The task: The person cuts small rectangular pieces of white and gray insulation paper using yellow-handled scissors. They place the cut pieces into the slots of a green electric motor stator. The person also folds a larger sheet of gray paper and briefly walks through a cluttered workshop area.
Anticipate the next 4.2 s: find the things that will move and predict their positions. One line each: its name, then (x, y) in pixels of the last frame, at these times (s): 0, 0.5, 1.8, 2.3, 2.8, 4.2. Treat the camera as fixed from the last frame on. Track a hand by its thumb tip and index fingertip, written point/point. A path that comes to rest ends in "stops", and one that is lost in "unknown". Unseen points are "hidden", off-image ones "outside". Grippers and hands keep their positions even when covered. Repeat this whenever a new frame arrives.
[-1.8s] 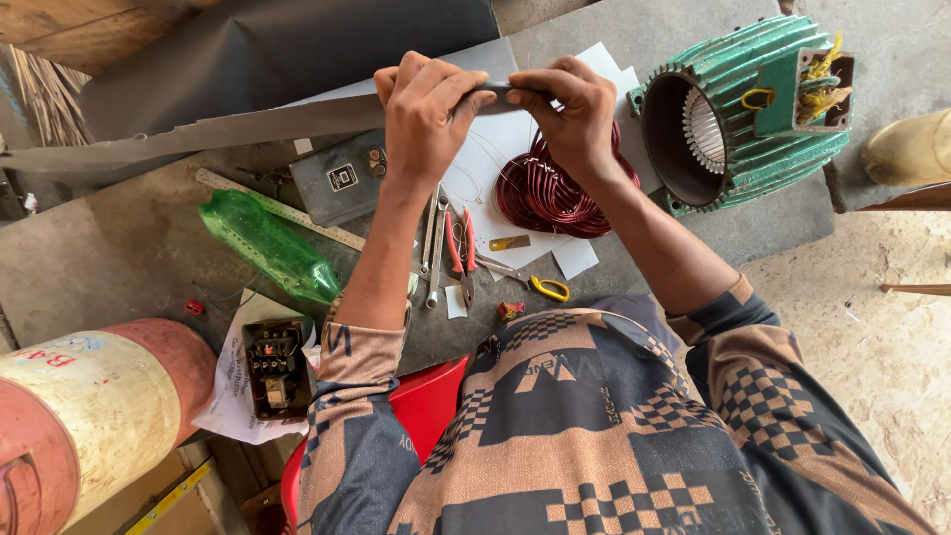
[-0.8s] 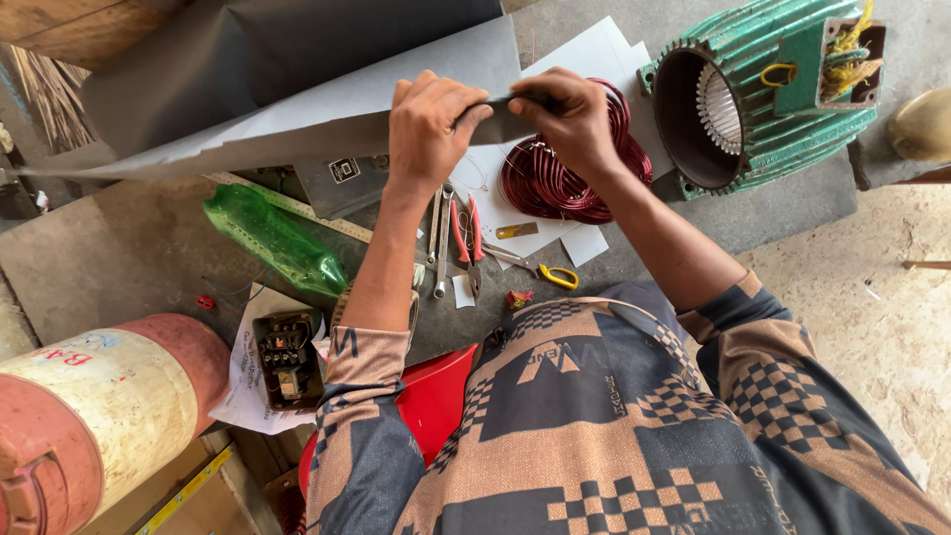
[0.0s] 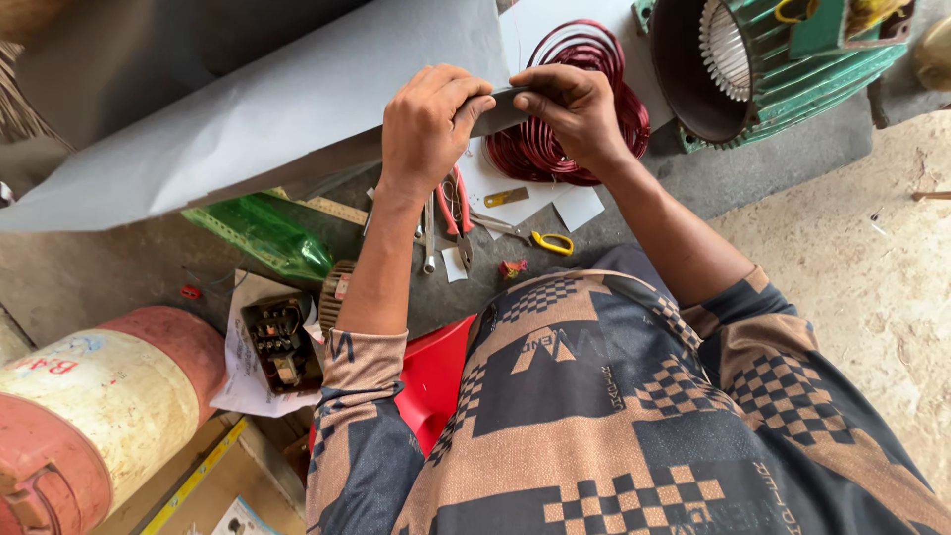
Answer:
large gray insulation paper sheet: (282, 119) (297, 128) (310, 187) (304, 184) (330, 181) (363, 22)
left hand: (491, 99)/(484, 90) (490, 127)/(477, 109) (520, 227)/(532, 236) (493, 229)/(480, 224) (516, 217)/(510, 216) outside
right hand: (520, 99)/(515, 83) (523, 117)/(525, 95) (539, 228)/(555, 208) (513, 225)/(508, 211) (555, 189)/(543, 178) outside

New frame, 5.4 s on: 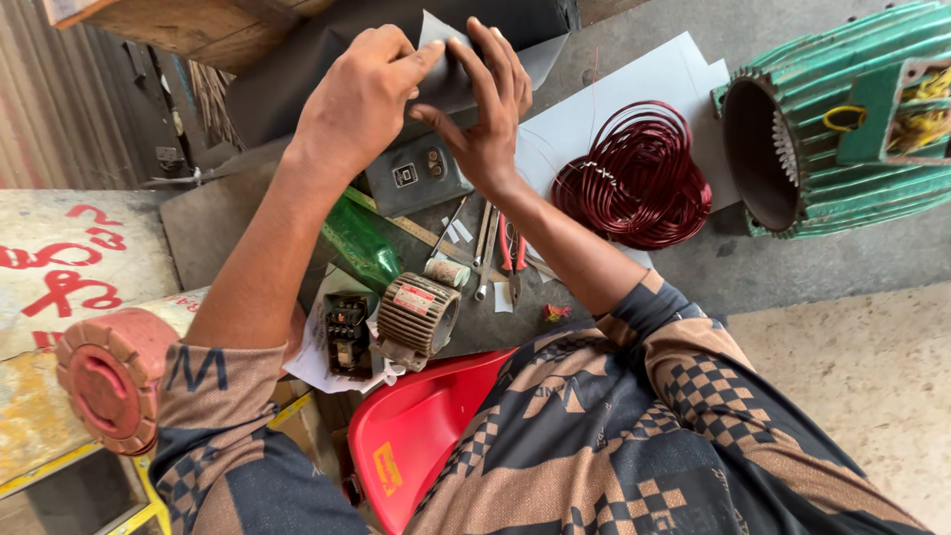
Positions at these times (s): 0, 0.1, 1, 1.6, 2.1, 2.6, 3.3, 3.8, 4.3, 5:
large gray insulation paper sheet: (428, 92) (428, 88) (407, 79) (405, 77) (411, 83) (423, 75) (421, 90) (385, 135) (370, 159) (384, 199)
left hand: (412, 86)/(439, 49) (409, 86)/(433, 57) (394, 53)/(405, 37) (415, 63)/(408, 44) (423, 81)/(414, 58) (426, 93)/(414, 68) (435, 125)/(427, 104) (436, 179)/(425, 159) (438, 199)/(424, 184) (548, 315)/(562, 309)
right hand: (413, 110)/(458, 43) (411, 107)/(454, 46) (421, 69)/(436, 33) (423, 69)/(429, 42) (433, 77)/(436, 56) (459, 80)/(467, 56) (462, 108)/(464, 86) (453, 163)/(454, 145) (471, 169)/(471, 159) (570, 257)/(574, 246)

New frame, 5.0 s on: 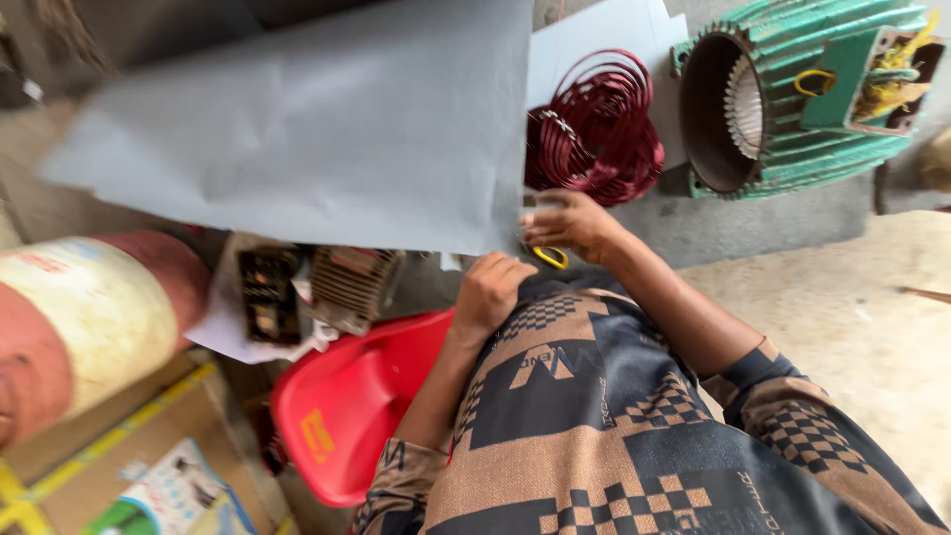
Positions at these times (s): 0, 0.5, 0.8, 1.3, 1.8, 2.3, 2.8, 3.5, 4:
large gray insulation paper sheet: (327, 134) (353, 172) (406, 201) (429, 180) (448, 174) (455, 167) (439, 164) (433, 172) (424, 192)
small white rectangular paper piece: (585, 220) (585, 220) (578, 222) (640, 244) (687, 242) (619, 230) (504, 273) (518, 258) (655, 237)
left hand: (515, 273)/(530, 267) (506, 236)/(513, 237) (523, 273)/(528, 270) (536, 276)/(541, 271) (535, 279)/(532, 270) (531, 275)/(517, 263) (513, 277)/(511, 265) (522, 270)/(523, 266) (541, 273)/(539, 270)
right hand: (533, 212)/(534, 201) (589, 244)/(618, 227) (574, 240)/(612, 227) (655, 273)/(634, 248) (721, 274)/(683, 252) (654, 230)/(631, 232) (542, 296)/(510, 276) (533, 250)/(549, 226) (681, 228)/(678, 211)

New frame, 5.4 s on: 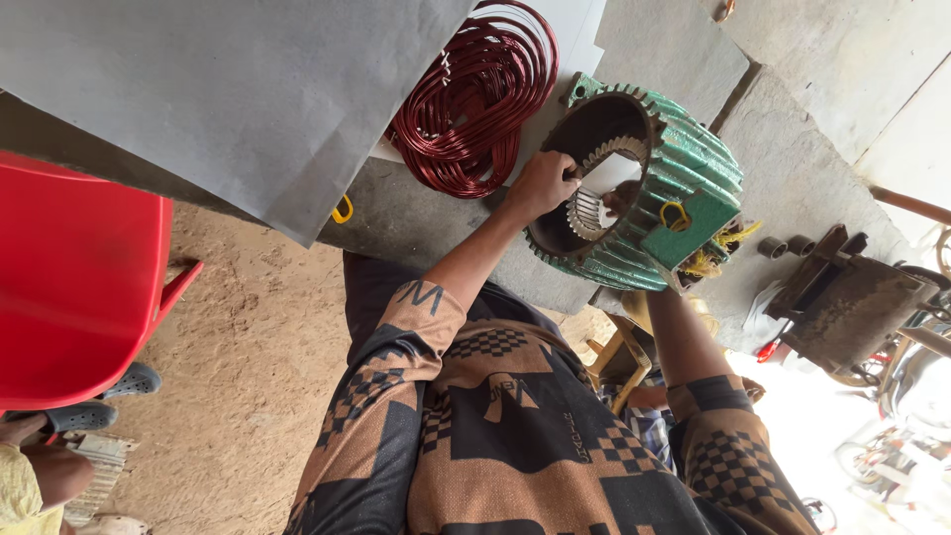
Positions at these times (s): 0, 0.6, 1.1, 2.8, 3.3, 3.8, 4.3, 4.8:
large gray insulation paper sheet: (238, 82) (238, 82) (238, 82) (238, 82) (238, 82) (207, 66) (118, 26) (129, 45)
small white rectangular paper piece: (609, 177) (611, 169) (613, 170) (619, 174) (827, 312) (322, 179) (272, 177) (268, 190)
left hand: (578, 181)/(573, 171) (584, 177)/(583, 169) (584, 181)/(581, 175) (577, 179)/(578, 177) (445, 233)/(448, 233) (284, 203)/(304, 193) (274, 208)/(288, 198) (272, 218)/(282, 203)
right hand: (609, 190)/(617, 186) (605, 193)/(613, 188) (617, 197)/(627, 189) (615, 192)/(621, 187) (764, 296)/(759, 306) (367, 180)/(364, 160) (310, 180)/(320, 168) (309, 197)/(320, 184)

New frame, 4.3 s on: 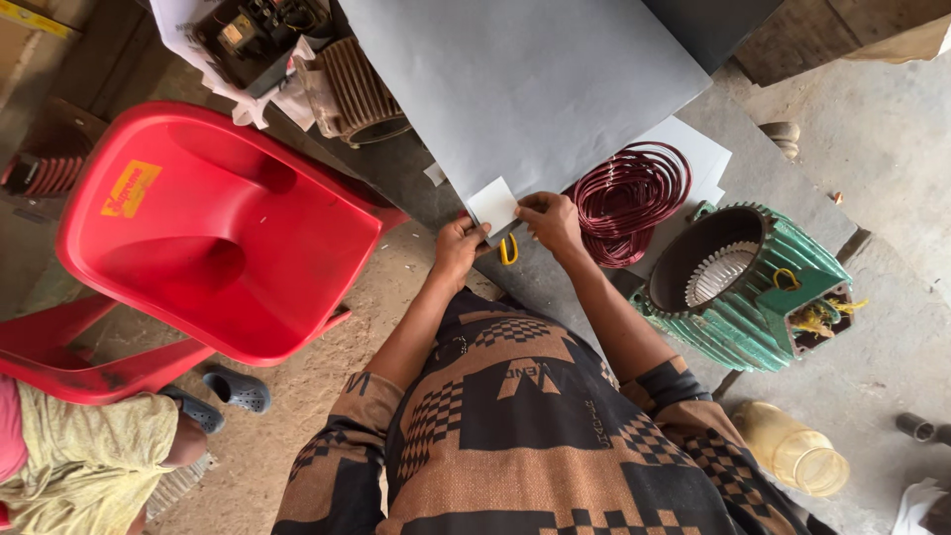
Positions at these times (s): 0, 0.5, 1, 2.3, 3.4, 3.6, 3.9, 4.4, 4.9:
large gray insulation paper sheet: (520, 82) (521, 89) (526, 98) (537, 101) (527, 93) (527, 96) (529, 96) (531, 84) (527, 60)
yellow-handled scissors: (507, 242) (507, 242) (507, 242) (507, 242) (511, 241) (536, 252) (567, 258) (593, 242) (695, 194)
right hand: (517, 207)/(522, 206) (513, 218)/(519, 215) (513, 221)/(522, 219) (525, 214)/(527, 216) (502, 259)/(513, 253) (531, 283)/(533, 276) (554, 298)/(552, 280) (559, 255)/(559, 244) (644, 199)/(641, 194)

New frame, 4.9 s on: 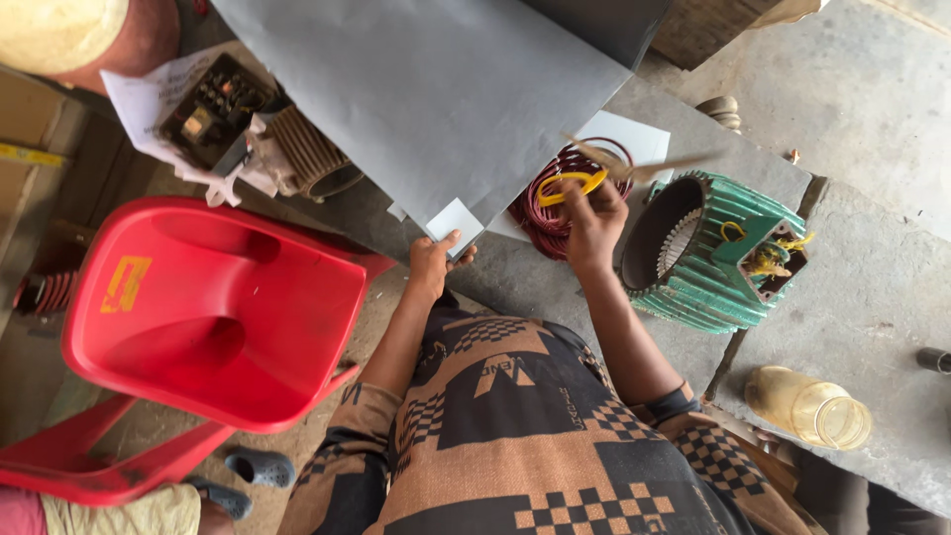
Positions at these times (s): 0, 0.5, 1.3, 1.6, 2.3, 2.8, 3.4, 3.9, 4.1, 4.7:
large gray insulation paper sheet: (431, 89) (434, 98) (438, 91) (433, 92) (436, 97) (439, 101) (438, 103) (450, 105) (455, 110) (459, 126)
yellow-handled scissors: (614, 172) (533, 226) (461, 199) (455, 223) (473, 237) (470, 241) (473, 236) (485, 240) (507, 250) (530, 267)
right hand: (572, 188)/(569, 183) (533, 252)/(539, 246) (467, 225)/(482, 221) (462, 247)/(477, 240) (499, 221)/(463, 259) (499, 210)/(460, 260) (486, 242)/(463, 263) (494, 244)/(479, 268) (517, 255)/(507, 278) (542, 270)/(540, 295)

